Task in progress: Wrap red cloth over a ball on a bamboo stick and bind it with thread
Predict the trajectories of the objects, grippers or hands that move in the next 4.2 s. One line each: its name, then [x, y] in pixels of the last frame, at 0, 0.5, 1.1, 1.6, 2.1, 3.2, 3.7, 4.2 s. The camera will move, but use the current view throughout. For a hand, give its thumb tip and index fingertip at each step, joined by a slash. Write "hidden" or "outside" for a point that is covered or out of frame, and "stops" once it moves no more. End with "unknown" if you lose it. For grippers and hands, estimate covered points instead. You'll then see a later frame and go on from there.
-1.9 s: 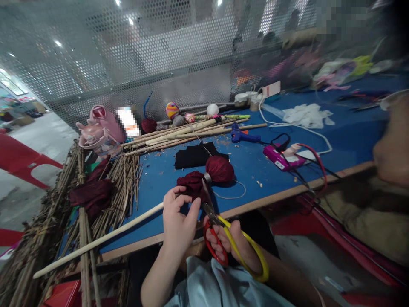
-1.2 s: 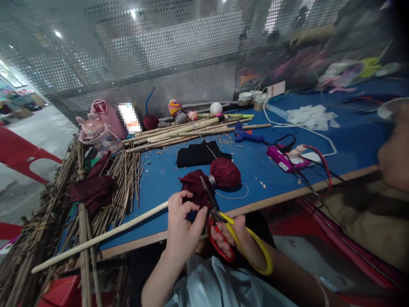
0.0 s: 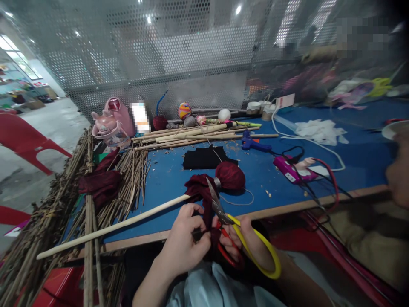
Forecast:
scissors with red and yellow handles: [227, 221] [228, 222] [224, 220] [227, 224] [225, 224] [220, 215] [221, 218] [249, 212]
bamboo stick with red cloth-wrapped ball: [211, 183] [212, 184] [215, 190] [216, 189] [214, 187] [212, 184] [211, 184] [209, 185]
left hand: [204, 233]/[206, 238] [201, 243]/[205, 247] [205, 249]/[207, 252] [203, 190]/[196, 182] [194, 189]/[192, 192] [198, 202]/[199, 205] [198, 204]/[197, 208] [201, 222]/[203, 218]
right hand: [245, 216]/[218, 232] [240, 216]/[220, 230] [232, 209]/[211, 224] [224, 223]/[217, 229] [239, 217]/[213, 232] [234, 207]/[211, 225] [231, 209]/[212, 225] [267, 209]/[235, 216]

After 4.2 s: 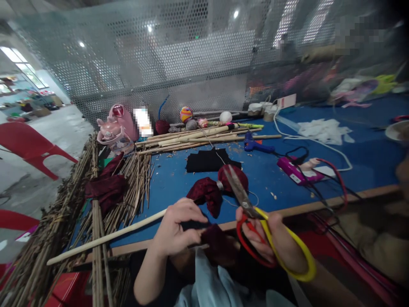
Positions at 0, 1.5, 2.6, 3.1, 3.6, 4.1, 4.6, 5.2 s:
scissors with red and yellow handles: [254, 216] hidden [214, 203] [214, 204] [215, 204] [213, 201] [213, 200] [216, 207]
bamboo stick with red cloth-wrapped ball: [212, 188] [206, 178] [202, 174] [202, 176] stops
left hand: [206, 226]/[208, 222] [190, 180]/[188, 180] [186, 180]/[187, 195] [187, 181]/[188, 198] [187, 182]/[188, 199] [190, 185]/[189, 202] [190, 188]/[187, 205] [186, 188]/[188, 200]

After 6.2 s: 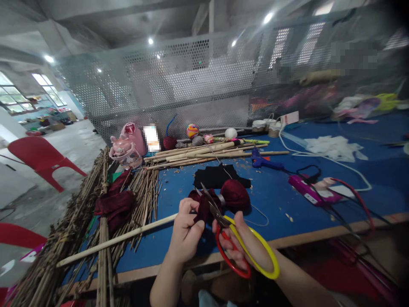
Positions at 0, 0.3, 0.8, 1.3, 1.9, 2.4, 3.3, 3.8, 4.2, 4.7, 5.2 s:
scissors with red and yellow handles: [226, 223] [224, 220] [224, 220] [267, 208] [272, 219] [270, 234] [234, 247] [241, 240] [242, 240] [237, 231] [227, 233]
bamboo stick with red cloth-wrapped ball: [217, 200] [216, 199] [218, 198] [216, 199] [221, 210] [225, 211] [225, 209] [225, 209] [225, 211] [225, 211] [221, 210]
left hand: [203, 220]/[202, 235] [202, 221]/[203, 236] [206, 232]/[210, 247] [223, 244]/[215, 232] [195, 221]/[197, 213] [201, 211]/[202, 216] [201, 204]/[196, 205] [205, 209]/[198, 207] [205, 217]/[198, 213] [202, 235]/[200, 236] [204, 264]/[207, 264]
right hand: [233, 208]/[214, 230] [230, 203]/[211, 226] [233, 203]/[214, 229] [283, 193]/[250, 206] [292, 210]/[254, 217] [290, 230]/[247, 232] [248, 235]/[221, 249] [252, 230]/[228, 245] [249, 219]/[230, 249] [245, 212]/[222, 242] [236, 212]/[213, 241]

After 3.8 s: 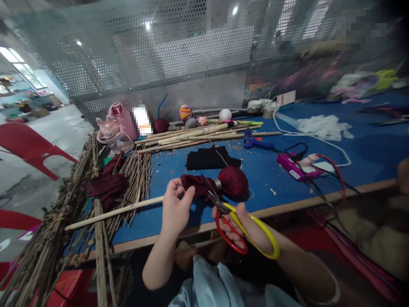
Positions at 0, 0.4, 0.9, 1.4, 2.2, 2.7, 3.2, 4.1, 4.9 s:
scissors with red and yellow handles: [226, 211] [228, 211] [224, 204] [214, 206] [244, 195] [262, 208] [244, 217] hidden [220, 227]
bamboo stick with red cloth-wrapped ball: [213, 185] [212, 186] [213, 187] [209, 186] [209, 190] [213, 191] [206, 192] [206, 194] [205, 195]
left hand: [194, 186]/[188, 184] [194, 192]/[187, 190] [191, 209]/[189, 210] [192, 233]/[196, 232] [203, 238]/[204, 212] [193, 195]/[195, 192] [188, 189]/[188, 186] [183, 192]/[184, 195] [181, 194]/[173, 191]
right hand: [237, 201]/[215, 216] [235, 193]/[217, 220] [232, 187]/[210, 214] [224, 187]/[201, 214] [267, 179]/[228, 200] [297, 197]/[247, 213] [264, 209]/[235, 226] unknown

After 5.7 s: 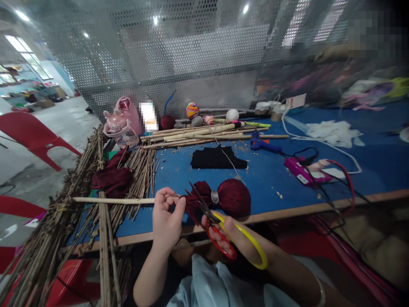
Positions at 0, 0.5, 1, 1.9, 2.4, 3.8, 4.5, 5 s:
scissors with red and yellow handles: [216, 220] [246, 231] [287, 191] [273, 188] stops
bamboo stick with red cloth-wrapped ball: [209, 196] [206, 199] [209, 197] [254, 161] [315, 144] [213, 184] [205, 186] [207, 185]
left hand: [183, 197]/[174, 194] [165, 210]/[169, 209] [186, 200]/[188, 196] [221, 199]/[215, 189] [140, 271]/[149, 247] [221, 196]/[217, 186] [199, 182]/[206, 190] [199, 171]/[206, 172]
right hand: [226, 214]/[207, 225] [277, 230]/[230, 239] [269, 191]/[277, 183] [304, 140]/[276, 123] [378, 107]/[343, 105] [237, 170]/[219, 156] [232, 186]/[224, 174] [207, 178]/[211, 154]

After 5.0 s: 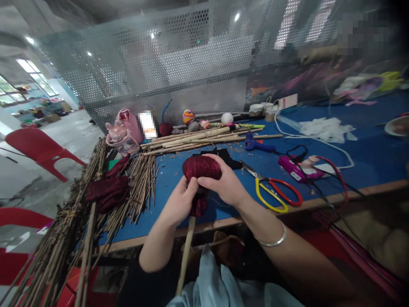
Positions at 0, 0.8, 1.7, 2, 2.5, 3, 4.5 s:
bamboo stick with red cloth-wrapped ball: [199, 186] [199, 189] [190, 187] [191, 188] [198, 190] [191, 182] [178, 158]
white binding thread: hidden hidden [207, 188] [208, 186] [204, 190] [191, 184] [187, 159]
left hand: [191, 174]/[200, 174] [214, 202]/[213, 202] [192, 197]/[198, 203] [197, 200]/[200, 203] [197, 199]/[207, 207] [178, 167]/[196, 178] [181, 159]/[179, 164]
right hand: [198, 180]/[203, 158] [197, 179]/[203, 161] [214, 185]/[226, 199] [216, 181]/[230, 193] [203, 184]/[206, 184] [189, 178]/[186, 169] [191, 156]/[203, 161]

